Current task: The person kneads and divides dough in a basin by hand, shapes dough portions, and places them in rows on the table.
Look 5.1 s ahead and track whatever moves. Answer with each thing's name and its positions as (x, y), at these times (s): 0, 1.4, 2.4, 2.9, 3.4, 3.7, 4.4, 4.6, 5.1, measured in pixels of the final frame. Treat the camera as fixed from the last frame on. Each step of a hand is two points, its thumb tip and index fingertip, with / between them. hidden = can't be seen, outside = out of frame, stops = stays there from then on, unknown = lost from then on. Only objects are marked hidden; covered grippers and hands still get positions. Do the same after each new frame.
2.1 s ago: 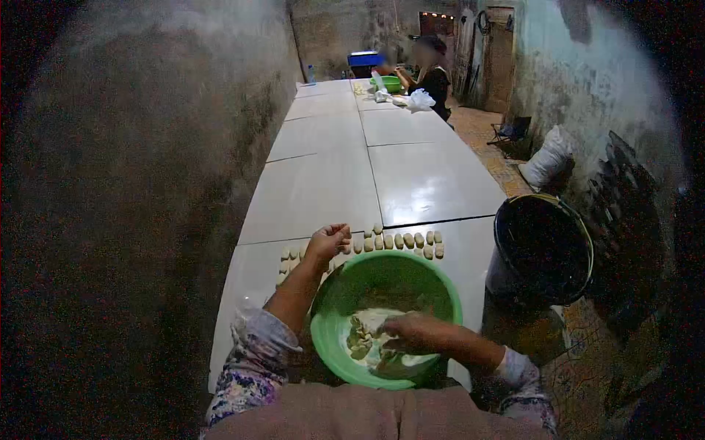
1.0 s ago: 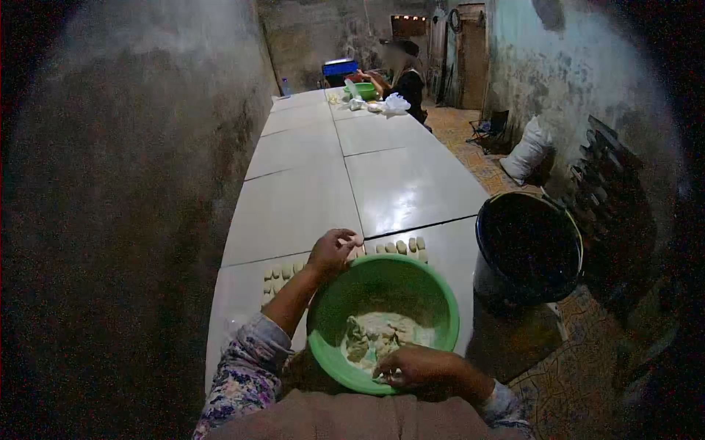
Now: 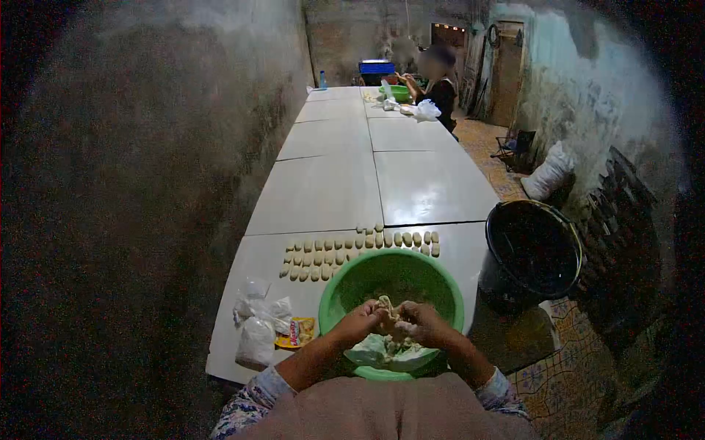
small oval dough piece: (387, 307) (391, 318) (389, 336) (392, 334) (388, 337) (382, 345) (383, 268) (381, 276) (382, 286)
left hand: (384, 307)/(388, 309) (383, 319)/(381, 320) (392, 341)/(387, 334) (382, 333)/(382, 335) (384, 338)/(380, 334) (389, 348)/(380, 340) (376, 261)/(378, 260) (379, 268)/(378, 268) (378, 282)/(380, 282)
right hand: (398, 324)/(398, 316) (396, 318)/(396, 310) (392, 334)/(394, 327) (402, 321)/(402, 318) (403, 333)/(395, 323) (398, 346)/(389, 331) (384, 276)/(381, 265) (392, 280)/(387, 271) (380, 286)/(382, 280)

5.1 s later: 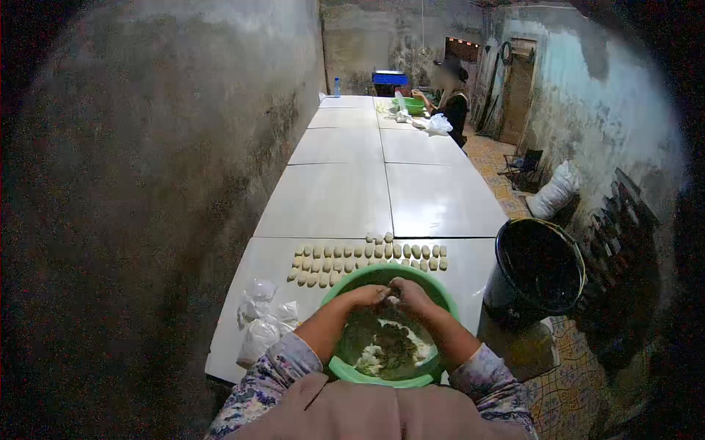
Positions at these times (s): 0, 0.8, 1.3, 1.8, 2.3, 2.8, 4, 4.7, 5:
small oval dough piece: (392, 296) (390, 291) (393, 279) (392, 277) (386, 275) (392, 273) (400, 274) (395, 271) (392, 273)
left hand: (388, 292)/(389, 292) (383, 298)/(387, 288) (386, 282)/(389, 277) (387, 273)/(393, 273) (386, 270)/(379, 256) (387, 265)/(394, 255) (394, 272)/(396, 272) (395, 271)/(394, 277) (393, 275)/(390, 274)
right hand: (391, 296)/(393, 289) (399, 293)/(394, 285) (399, 281)/(399, 274) (404, 283)/(400, 268) (393, 283)/(395, 268) (397, 274)/(401, 269) (401, 269)/(404, 269) (401, 270)/(400, 266) (400, 270)/(402, 262)

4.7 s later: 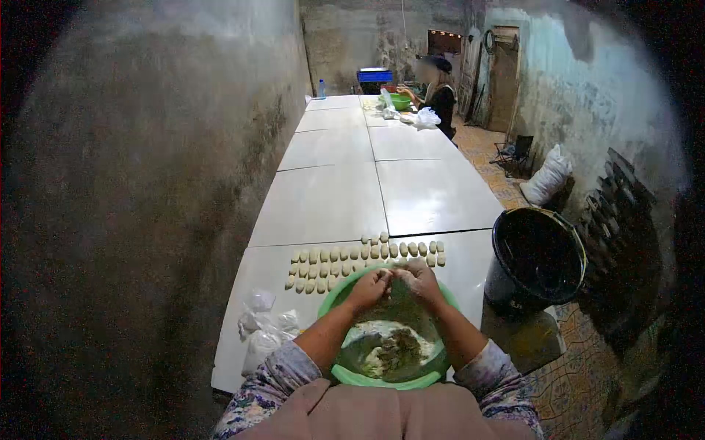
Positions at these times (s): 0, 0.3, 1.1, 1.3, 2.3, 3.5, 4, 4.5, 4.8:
right hand: (397, 270)/(396, 266) (397, 271)/(398, 262) (398, 269)/(398, 262) (397, 270)/(397, 267) (398, 270)/(398, 269) (398, 269)/(394, 272) (407, 254)/(393, 249) (399, 268)/(400, 268) (399, 264)/(396, 261)

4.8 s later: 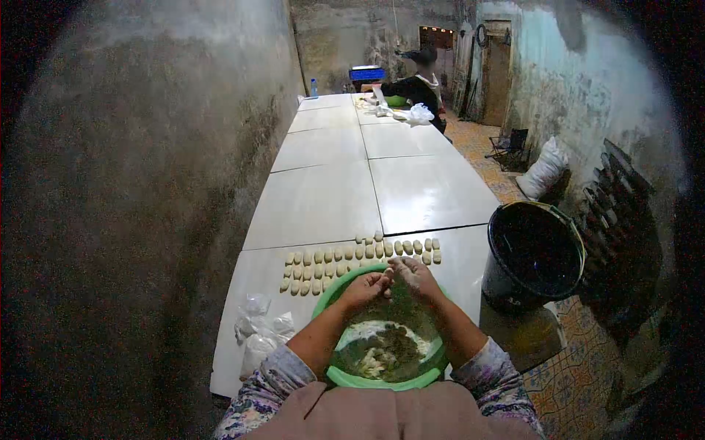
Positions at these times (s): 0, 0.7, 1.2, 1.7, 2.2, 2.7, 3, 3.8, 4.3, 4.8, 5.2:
small oval dough piece: (389, 273) (385, 275) (389, 274) (392, 269) (389, 264) (383, 269) (389, 270) (391, 264) (409, 254) (397, 226) (354, 229)
left hand: (390, 273)/(392, 278) (386, 281)/(387, 275) (385, 275)/(390, 274) (385, 274)/(387, 270) (385, 272)/(390, 268) (381, 269)/(389, 271) (384, 274)/(384, 269) (394, 281)/(381, 259) (380, 288)/(364, 260) (366, 294)/(359, 262) (366, 295)/(359, 263)
right hand: (393, 263)/(389, 260) (395, 261)/(387, 252) (394, 270)/(394, 266) (394, 264)/(393, 262) (393, 262)/(393, 254) (389, 264)/(384, 260) (393, 261)/(388, 256) (395, 262)/(394, 255) (416, 248)/(416, 244) (397, 213)/(399, 213) (354, 224)/(358, 221)

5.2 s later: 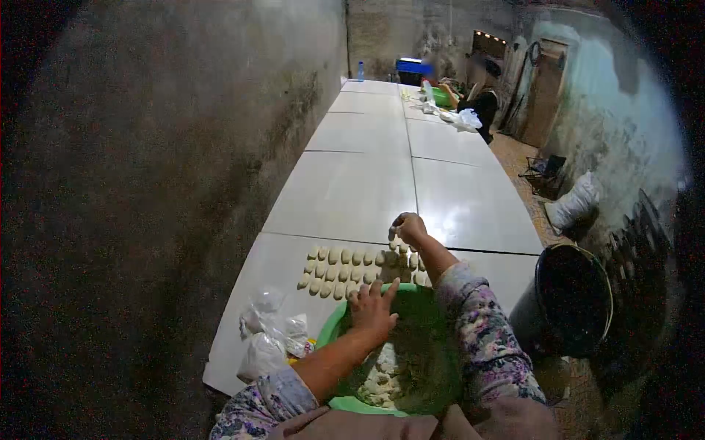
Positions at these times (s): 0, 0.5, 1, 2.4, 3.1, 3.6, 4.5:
small oval dough piece: (392, 234) (384, 240) (383, 242) stops
floury dough lump: (383, 386) (383, 386) (383, 386) (383, 386) (383, 386) (383, 386) (394, 341)
left hand: (394, 314)/(395, 278) (395, 312)/(397, 277) (394, 313)/(397, 277) (393, 309)/(396, 277) (389, 307)/(391, 278) (396, 307)/(399, 286) (400, 299)/(401, 283)
right hand: (392, 228)/(396, 225) (388, 233)/(386, 228) (395, 243)/(393, 234) (379, 241)/(375, 240) (412, 229)/(408, 217) (389, 333)/(387, 326) (392, 353)/(387, 342)

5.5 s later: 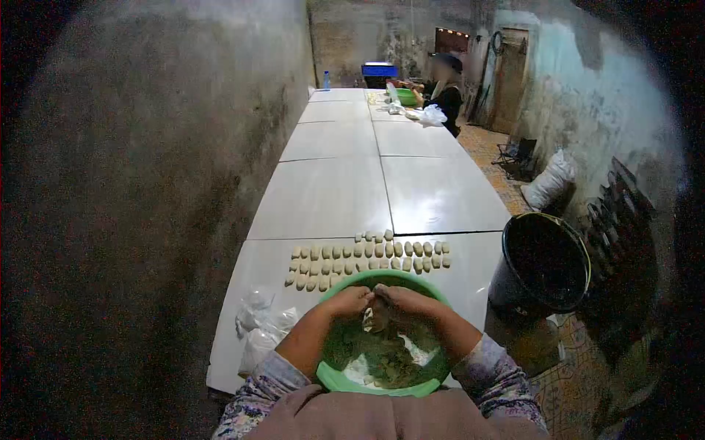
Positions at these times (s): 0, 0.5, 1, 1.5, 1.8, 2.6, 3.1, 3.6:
floury dough lump: (372, 313) (374, 297) (371, 312) (372, 302) (381, 304) (375, 314) (377, 306) (377, 307)
left hand: (375, 293)/(368, 296) (372, 314)/(378, 302) (370, 320)/(366, 322) (372, 318)/(379, 307) (386, 306)/(388, 312) (368, 320)/(376, 319) (373, 318)/(374, 312) (379, 298)/(377, 302)
right hand: (377, 295)/(375, 300) (382, 301)/(379, 294) (379, 314)/(370, 296) (384, 291)/(382, 288) (386, 283)/(380, 291) (391, 297)/(380, 298) (389, 288)/(379, 279) (390, 300)/(379, 292)

